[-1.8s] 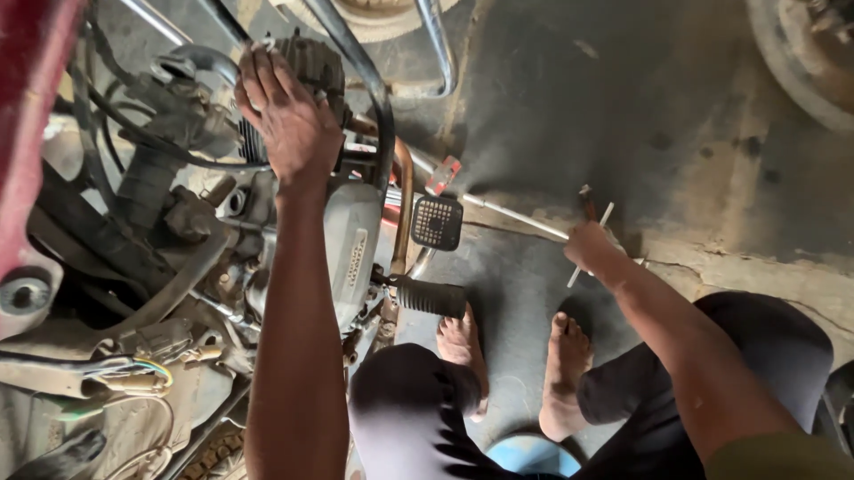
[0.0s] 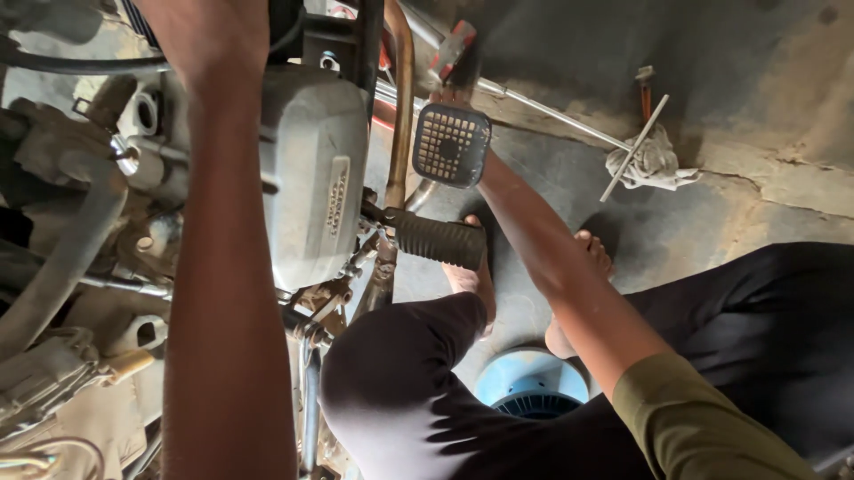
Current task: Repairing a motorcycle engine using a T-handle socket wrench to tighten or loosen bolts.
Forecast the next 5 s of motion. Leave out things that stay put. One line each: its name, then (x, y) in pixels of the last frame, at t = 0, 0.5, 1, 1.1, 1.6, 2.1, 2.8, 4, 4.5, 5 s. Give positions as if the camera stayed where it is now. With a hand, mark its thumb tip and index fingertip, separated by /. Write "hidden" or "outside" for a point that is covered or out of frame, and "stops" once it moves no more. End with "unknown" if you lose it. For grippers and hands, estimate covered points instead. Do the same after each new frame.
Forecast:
small steel spanner: hidden hidden hidden hidden hidden hidden (436, 180) (407, 183) (407, 183) hidden
right hand: (423, 106)/(434, 73) (406, 128)/(414, 105) (394, 123)/(394, 116) (389, 119)/(387, 114) (366, 129)/(360, 113) (379, 151)/(373, 157) (465, 180)/(455, 190) (487, 48)/(501, 70) unknown

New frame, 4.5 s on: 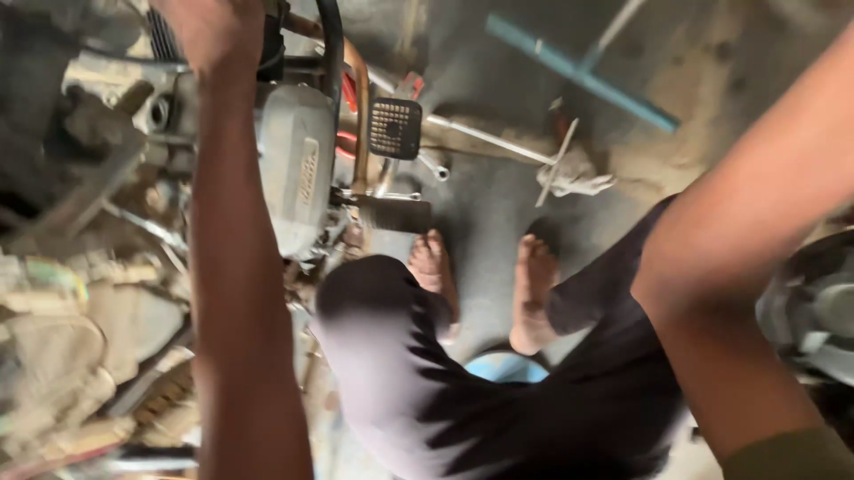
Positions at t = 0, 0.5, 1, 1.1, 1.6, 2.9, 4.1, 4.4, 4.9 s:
teal-handled T socket wrench: hidden outside (378, 91) (373, 87) (403, 97) (384, 117) (377, 130) (372, 132) (365, 131)

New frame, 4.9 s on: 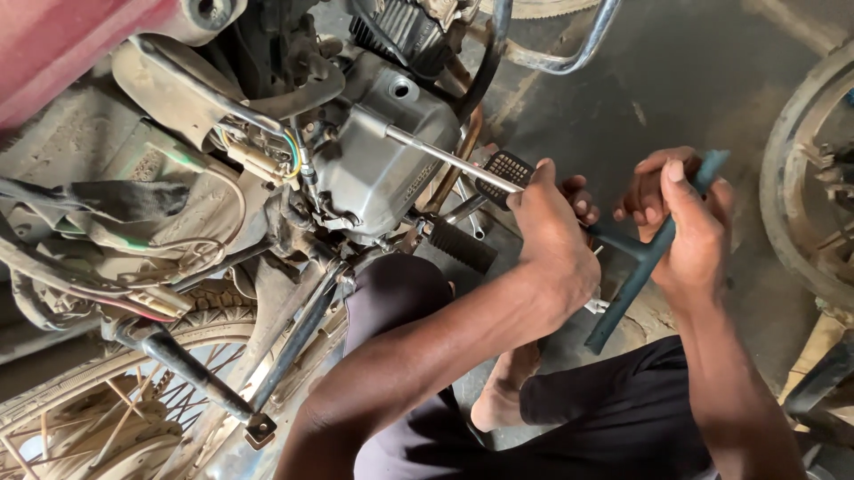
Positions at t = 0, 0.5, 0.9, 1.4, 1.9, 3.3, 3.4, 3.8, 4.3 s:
teal-handled T socket wrench: (534, 197) (533, 191) (550, 183) (541, 188) (554, 188) (564, 175) (563, 173) (546, 173) (559, 190)
left hand: (546, 164)/(545, 179) (544, 159)/(575, 181) (539, 143)/(547, 159) (534, 153)/(549, 159) (552, 147)/(564, 158) (591, 164)/(551, 154) (589, 163)/(562, 166) (695, 206)/(631, 128) (712, 169)/(702, 162)
right hand: (677, 166)/(644, 181) (608, 236)/(604, 230) (624, 223)/(709, 134) (654, 234)/(655, 181) (605, 223)/(601, 216) (616, 190)/(588, 214) (616, 185)/(587, 213) (596, 192)/(593, 214) (570, 230)/(570, 205)

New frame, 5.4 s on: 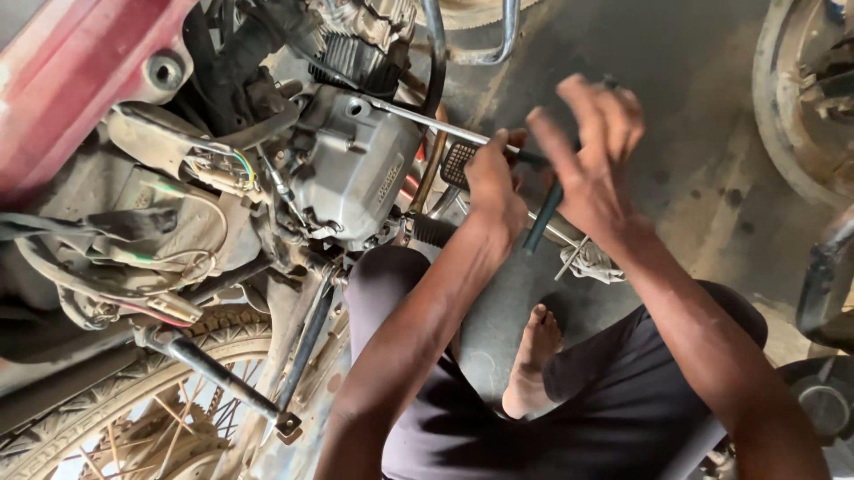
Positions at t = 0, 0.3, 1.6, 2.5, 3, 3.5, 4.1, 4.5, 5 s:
teal-handled T socket wrench: (487, 141) (485, 136) (500, 137) (503, 139) (508, 148) (500, 149) (520, 123) (517, 170) (488, 191)
left hand: (506, 131)/(517, 142) (503, 125)/(521, 123) (512, 106)/(518, 113) (527, 109)/(535, 117) (532, 120)/(542, 128) (526, 119)/(537, 126) (530, 107)/(563, 105) (548, 139)/(576, 139) (517, 162)/(537, 165)
right hand: (536, 153)/(543, 114) (607, 130)/(613, 87) (563, 254)/(534, 221) (593, 225)/(575, 215) (600, 213)/(598, 212) (599, 182)/(593, 176) (592, 148)/(696, 79) (588, 165)/(590, 139) (559, 185)/(557, 162)

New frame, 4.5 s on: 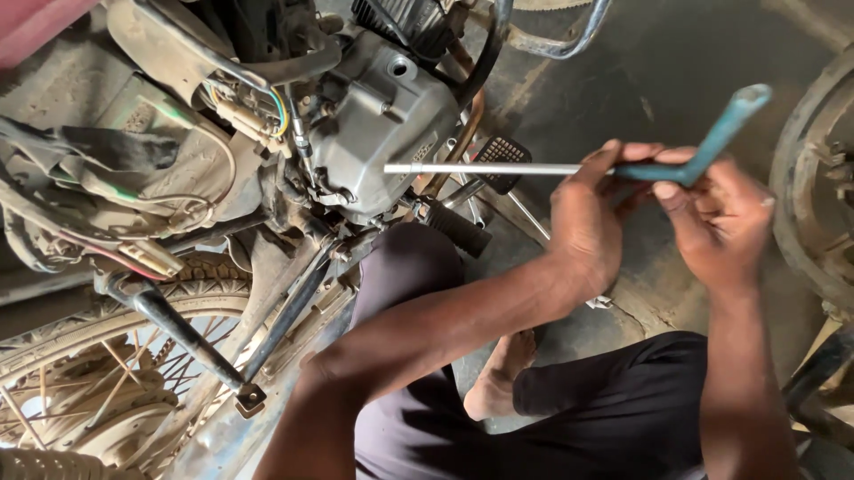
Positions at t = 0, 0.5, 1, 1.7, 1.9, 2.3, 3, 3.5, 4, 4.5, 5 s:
teal-handled T socket wrench: (574, 169) (534, 185) (498, 190) (468, 228) (468, 232) (473, 235) (478, 222) (476, 222) (471, 217) (472, 220) (481, 253)
left hand: (617, 143)/(649, 150) (574, 161)/(595, 169) (530, 173)/(549, 181) (512, 212)/(515, 221) (512, 216)/(520, 223) (504, 204)/(509, 231) (498, 198)/(499, 208) (498, 199)/(503, 209) (488, 181)/(490, 185) (484, 185)/(485, 183) (462, 225)/(473, 220)
right hand: (658, 182)/(666, 155) (614, 196)/(620, 170) (580, 207)/(582, 191) (524, 272)/(523, 257) (525, 275)/(510, 255) (531, 278)/(521, 273) (547, 242)/(533, 240) (538, 278)/(514, 251) (601, 196)/(598, 155) (575, 290)/(563, 268) (583, 292)/(576, 273)

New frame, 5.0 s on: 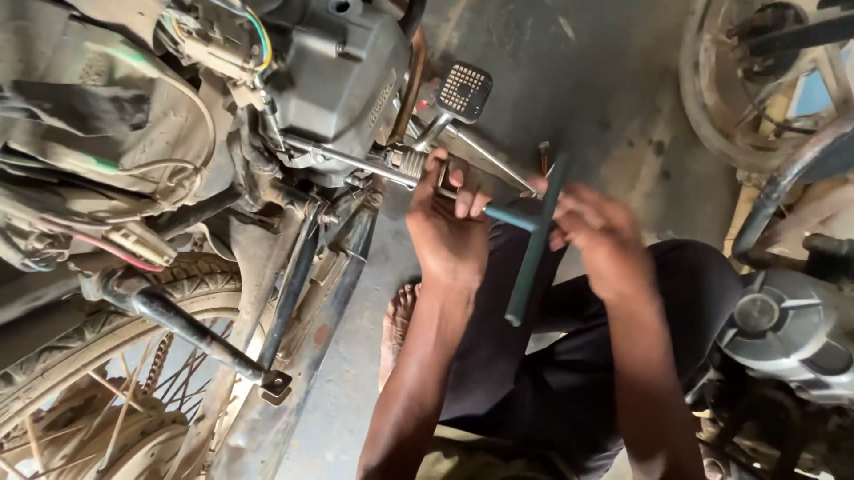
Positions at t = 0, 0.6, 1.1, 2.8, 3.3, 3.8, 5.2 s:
teal-handled T socket wrench: (454, 195) (437, 201) (429, 209) (433, 206) (435, 201) (413, 209) (412, 209)
left hand: (430, 167)/(440, 158) (415, 154)/(430, 144) (405, 150)/(423, 145) (408, 160)/(421, 159) (411, 148)/(423, 150) (393, 158)/(403, 157) (382, 166)/(396, 163)
right hand: (560, 212)/(547, 197) (550, 215)/(537, 176) (552, 242)/(537, 195) unknown

